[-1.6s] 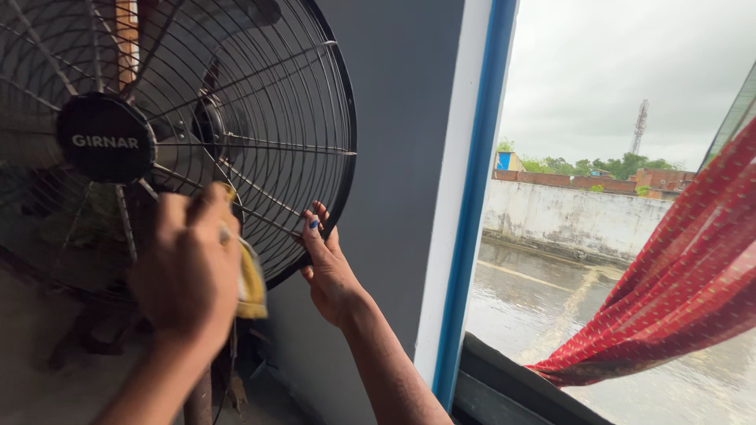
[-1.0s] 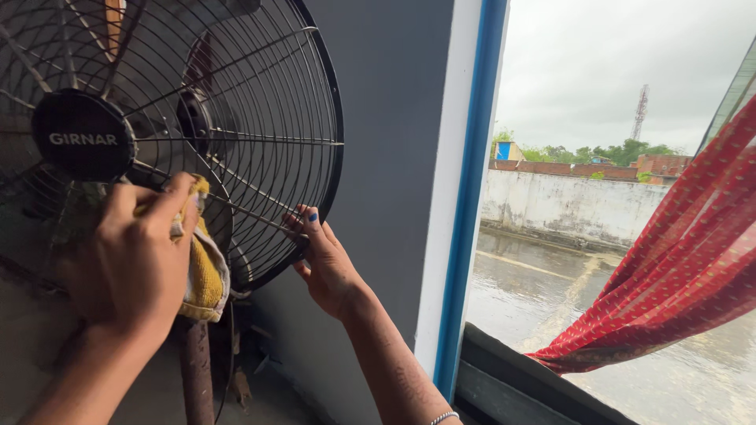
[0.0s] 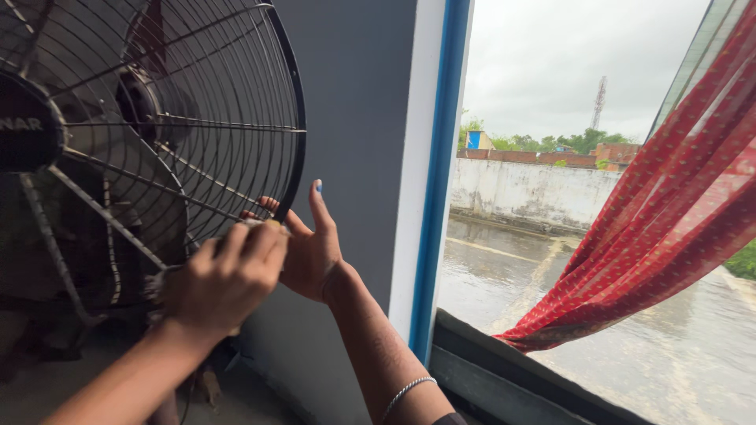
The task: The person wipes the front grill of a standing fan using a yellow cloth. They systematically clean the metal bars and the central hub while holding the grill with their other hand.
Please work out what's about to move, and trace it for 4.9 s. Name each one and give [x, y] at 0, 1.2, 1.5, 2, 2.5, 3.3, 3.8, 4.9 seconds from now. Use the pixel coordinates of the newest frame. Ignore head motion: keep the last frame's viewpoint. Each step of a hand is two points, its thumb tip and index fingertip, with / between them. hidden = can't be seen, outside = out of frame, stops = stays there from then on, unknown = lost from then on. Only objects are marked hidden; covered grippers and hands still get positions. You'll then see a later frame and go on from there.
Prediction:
yellow and white cloth: [158, 286] [171, 297] [159, 254] [121, 245] [144, 255] [212, 297] [222, 297] [208, 291]
black Girnar standing fan: [65, 118] [69, 117] [53, 113] [57, 115] [52, 116] [69, 120] [99, 140] [113, 152]
left hand: [262, 245]/[264, 231] [169, 252]/[174, 216] [138, 220]/[125, 192] [84, 201]/[68, 174] [121, 210]/[102, 193] [224, 253]/[249, 229] [236, 252]/[257, 237] [212, 294]/[229, 279]
right hand: [323, 187]/[257, 202] [223, 215]/[261, 215] [188, 235]/[243, 225] [184, 236]/[240, 226] [177, 247]/[241, 227] [322, 243]/[264, 226] [342, 273]/[278, 239] [317, 255]/[276, 239]

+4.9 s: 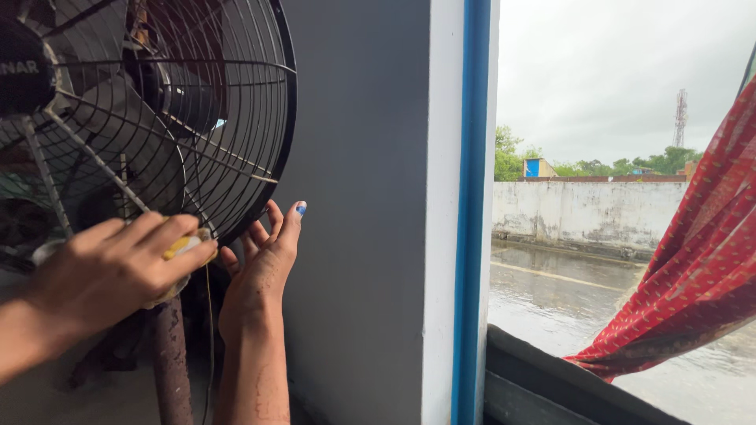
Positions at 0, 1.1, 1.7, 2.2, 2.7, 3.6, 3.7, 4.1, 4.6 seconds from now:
yellow and white cloth: [180, 250] [174, 271] [187, 241] [175, 254] [164, 264] [193, 230] [194, 227] [156, 267] [148, 263]
left hand: [185, 254]/[206, 239] [187, 232]/[212, 217] [207, 193]/[226, 180] [190, 226]/[209, 197] [169, 238]/[192, 217] [202, 177]/[213, 166] [208, 179]/[218, 168] [168, 225]/[190, 207] [154, 233]/[172, 214]
right hand: [303, 211]/[268, 205] [269, 203]/[265, 210] [257, 213]/[277, 208] [255, 214]/[277, 213] [242, 238]/[275, 208] [232, 230]/[271, 208] [231, 231]/[271, 206] [231, 230]/[270, 206] [240, 231]/[271, 210]

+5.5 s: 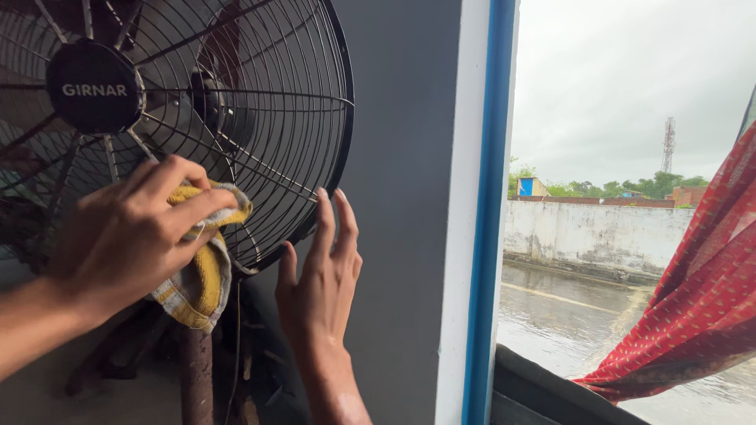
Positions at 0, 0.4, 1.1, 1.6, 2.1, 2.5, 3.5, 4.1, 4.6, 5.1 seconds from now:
yellow and white cloth: [207, 262] [230, 215] [193, 243] [206, 257] [207, 242] [204, 189] [181, 201] [143, 164] [144, 181] [150, 241]
left hand: [210, 225]/[224, 196] [238, 176]/[256, 156] [201, 219]/[220, 195] [194, 250]/[223, 224] [183, 229]/[208, 199] [189, 179]/[206, 153] [147, 187]/[170, 166] [139, 187]/[149, 150] [131, 179]/[155, 157] [156, 196]/[189, 181]
right hand: [287, 247]/[327, 192] [254, 204]/[267, 166] [238, 219]/[252, 167] [249, 218]/[255, 168] [260, 212]/[257, 172] [258, 212]/[258, 168] [257, 212]/[257, 167] [219, 251]/[272, 246] [221, 248]/[270, 246] [222, 253]/[256, 254]

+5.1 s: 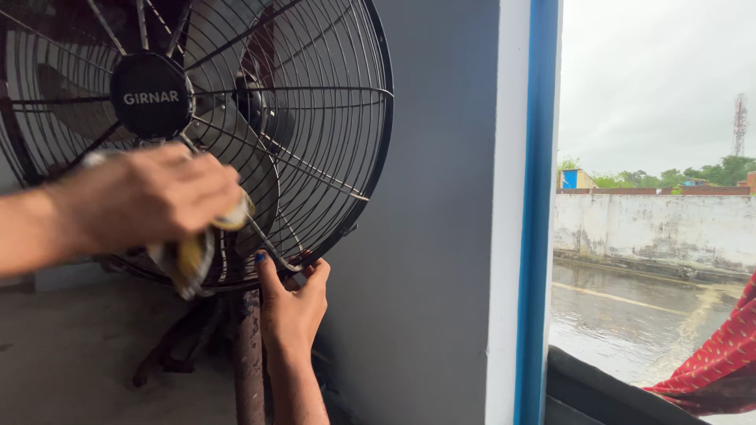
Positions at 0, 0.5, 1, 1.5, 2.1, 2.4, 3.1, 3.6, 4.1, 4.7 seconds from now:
yellow and white cloth: [194, 246] [185, 222] [159, 197] [231, 303] [249, 265] [287, 287] [269, 353] [242, 314] [250, 311] [252, 310]
black Girnar standing fan: [191, 99] [190, 95] [189, 100] [194, 97] [195, 99] [194, 100] [172, 96] [169, 101] [175, 99] [171, 94]
left hand: [198, 199]/[229, 183] [197, 179]/[211, 159] [170, 156]/[193, 132] [249, 246]/[265, 233] [250, 239]/[255, 226] [277, 280]/[287, 265] [258, 311]/[254, 316] [227, 291]/[233, 285] [235, 287]/[235, 289] [251, 295]/[251, 295]
right hand: [263, 256]/[297, 257] [262, 259]/[297, 257] [262, 258]/[302, 258] [264, 264]/[304, 258] [304, 256]/[295, 256] [342, 255]/[290, 256] [317, 274]/[300, 267] [330, 260]/[292, 264] [336, 267]/[299, 271] [325, 270]/[286, 275]

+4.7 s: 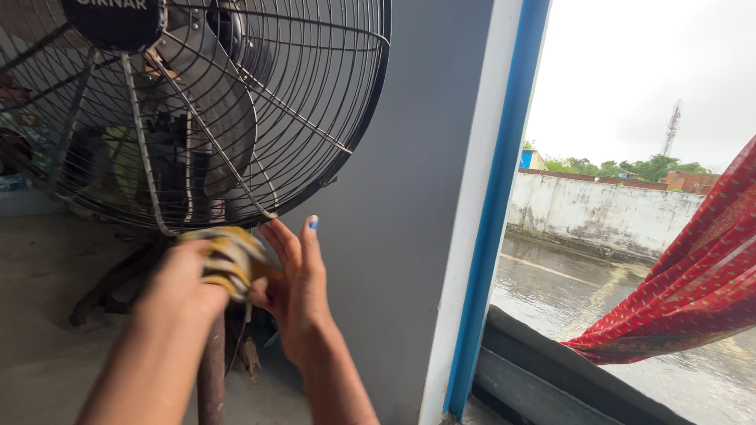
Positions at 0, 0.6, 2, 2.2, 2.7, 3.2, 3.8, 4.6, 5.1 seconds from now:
yellow and white cloth: [234, 260] [271, 255] [139, 82] [188, 103] [200, 158] [199, 190] [225, 175] [218, 213] [164, 91]
black Girnar standing fan: [163, 18] [168, 28] [174, 24] [175, 24] [180, 23] [183, 37] [189, 39] [190, 44] [180, 41]
left hand: [234, 245]/[232, 245] [245, 233]/[245, 232] [143, 88]/[131, 77] [208, 132]/[201, 105] [198, 171]/[198, 142] [195, 218]/[216, 191] [212, 200]/[232, 168] [219, 239]/[245, 208] [173, 119]/[162, 87]
right hand: [319, 223]/[272, 227] [342, 213]/[296, 213] [238, 211]/[298, 228] [271, 204]/[291, 221] [275, 219]/[270, 226] [269, 234]/[268, 216] [274, 238]/[278, 226] [288, 224]/[261, 223] [273, 224]/[254, 228]

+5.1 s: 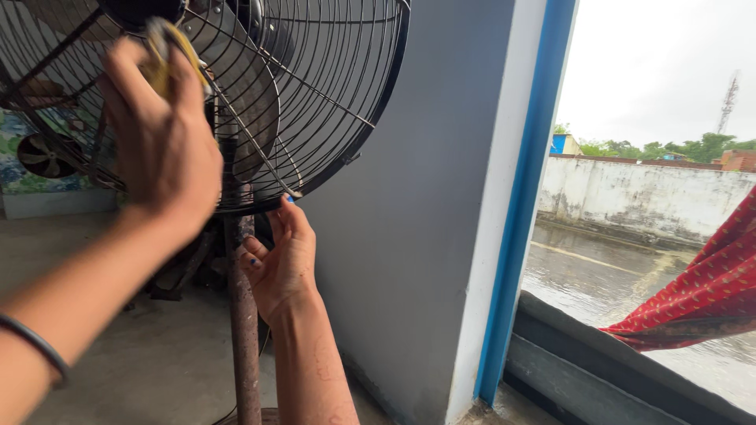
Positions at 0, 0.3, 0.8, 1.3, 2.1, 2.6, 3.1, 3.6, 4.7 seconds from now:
yellow and white cloth: [171, 59] [231, 178] [201, 115] [193, 112] [196, 201] [220, 205] [240, 61] [223, 100] [262, 68]
black Girnar standing fan: [189, 12] [181, 4] [190, 17] [182, 8] outside outside outside outside outside
left hand: [181, 87]/[169, 55] [248, 211]/[251, 165] [207, 149]/[217, 121] [194, 144]/[203, 109] [180, 187]/[173, 159] [205, 192]/[202, 161] [234, 93]/[244, 48] [214, 128]/[230, 101] [259, 95]/[271, 73]
right hand: [286, 197]/[269, 202] [278, 198]/[258, 205] [304, 200]/[269, 198] [262, 200]/[255, 204] [234, 116]/[247, 85] [284, 116]/[285, 97] [291, 126]/[292, 105] [284, 132]/[285, 110] [269, 134]/[283, 111]

